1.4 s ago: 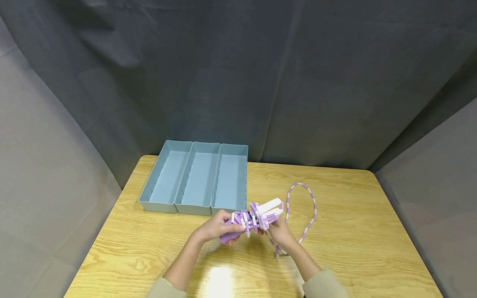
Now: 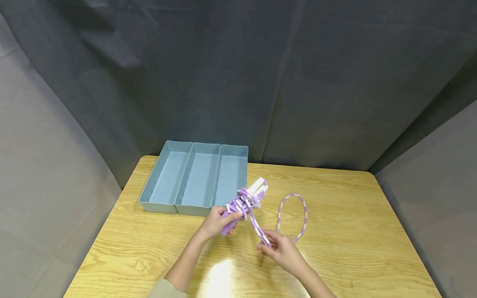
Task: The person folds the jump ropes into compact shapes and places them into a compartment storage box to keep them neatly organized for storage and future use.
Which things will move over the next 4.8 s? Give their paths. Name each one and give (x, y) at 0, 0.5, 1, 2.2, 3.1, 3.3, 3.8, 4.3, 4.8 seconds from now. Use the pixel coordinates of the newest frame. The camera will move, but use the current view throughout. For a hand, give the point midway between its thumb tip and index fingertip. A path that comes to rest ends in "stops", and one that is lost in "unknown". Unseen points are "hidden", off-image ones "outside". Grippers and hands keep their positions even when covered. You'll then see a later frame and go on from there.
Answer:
purple and white beaded jump rope: (245, 203) (245, 202) (248, 205) (258, 233) (257, 236) (257, 235) (256, 224) (253, 217) (249, 212)
left hand: (246, 217) (245, 216) (247, 219) (252, 240) (245, 243) (245, 242) (248, 235) (247, 228) (247, 222)
right hand: (265, 237) (269, 229) (271, 219) (270, 217) (267, 211) (267, 210) unknown

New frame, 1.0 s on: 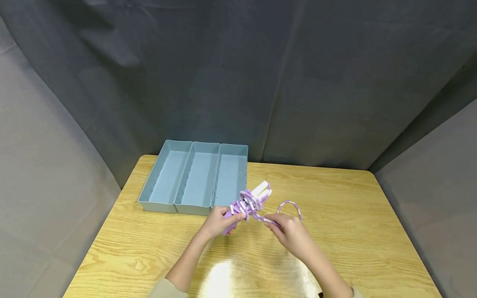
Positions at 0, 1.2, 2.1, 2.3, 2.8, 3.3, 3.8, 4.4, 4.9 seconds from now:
purple and white beaded jump rope: (248, 204) (258, 233) (257, 236) (257, 234) (256, 224) (253, 217) (249, 211) (247, 208) (248, 205)
left hand: (247, 218) (251, 240) (245, 242) (245, 241) (248, 235) (247, 228) (246, 222) (245, 220) (246, 218)
right hand: (271, 219) (270, 217) (267, 211) (267, 210) unknown

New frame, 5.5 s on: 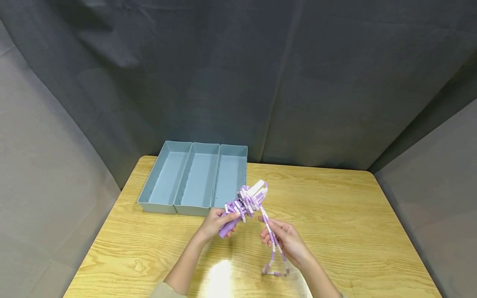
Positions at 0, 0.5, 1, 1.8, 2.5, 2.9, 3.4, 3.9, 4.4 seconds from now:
purple and white beaded jump rope: (245, 204) (245, 204) (245, 205) (246, 206) (249, 213) (251, 217) (254, 228) (256, 234) (256, 236)
left hand: (244, 218) (245, 218) (245, 218) (245, 219) (247, 224) (249, 229) (249, 238) (247, 242) (246, 244)
right hand: (270, 219) (272, 222) (279, 221) (286, 225) (279, 221) (274, 216) (273, 207) stops

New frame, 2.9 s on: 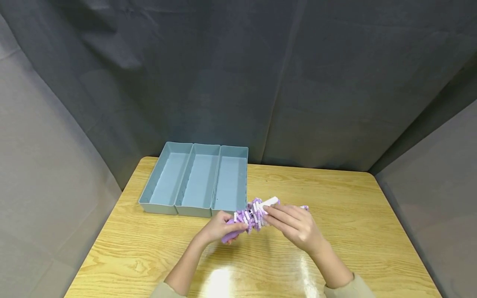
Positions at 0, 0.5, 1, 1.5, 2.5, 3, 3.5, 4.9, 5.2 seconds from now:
purple and white beaded jump rope: (252, 217) (254, 227) (256, 234) (256, 236) (254, 225) (251, 218) (249, 215) stops
left hand: (249, 229) (249, 238) (248, 242) (247, 244) (246, 236) (246, 230) (245, 227) stops
right hand: (275, 215) (273, 206) (272, 206) (272, 208) (272, 216) (272, 225) (265, 226) (273, 225) (275, 226)

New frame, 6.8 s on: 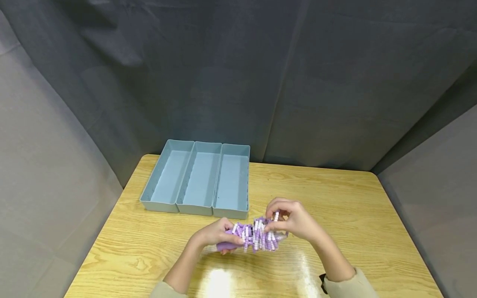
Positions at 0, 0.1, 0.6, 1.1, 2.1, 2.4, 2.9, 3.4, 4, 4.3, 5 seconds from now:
purple and white beaded jump rope: (256, 235) (256, 235) (255, 236) (255, 238) (254, 233) (254, 233) (254, 230) (253, 230) (253, 228) (253, 227) (254, 223)
right hand: (274, 223) (274, 224) (274, 222) (275, 218) (282, 211) (282, 210) (285, 204) (287, 201) (284, 206) (281, 208) (279, 204)

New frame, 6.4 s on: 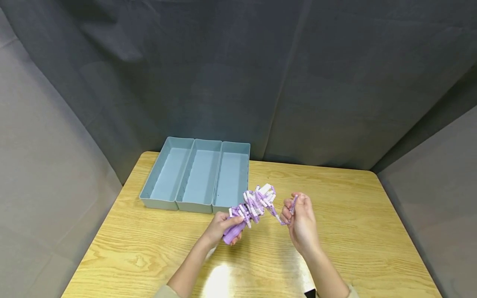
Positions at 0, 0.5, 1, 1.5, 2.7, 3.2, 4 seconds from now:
right hand: (301, 193) (284, 195) (282, 200) (283, 202) (279, 204) stops

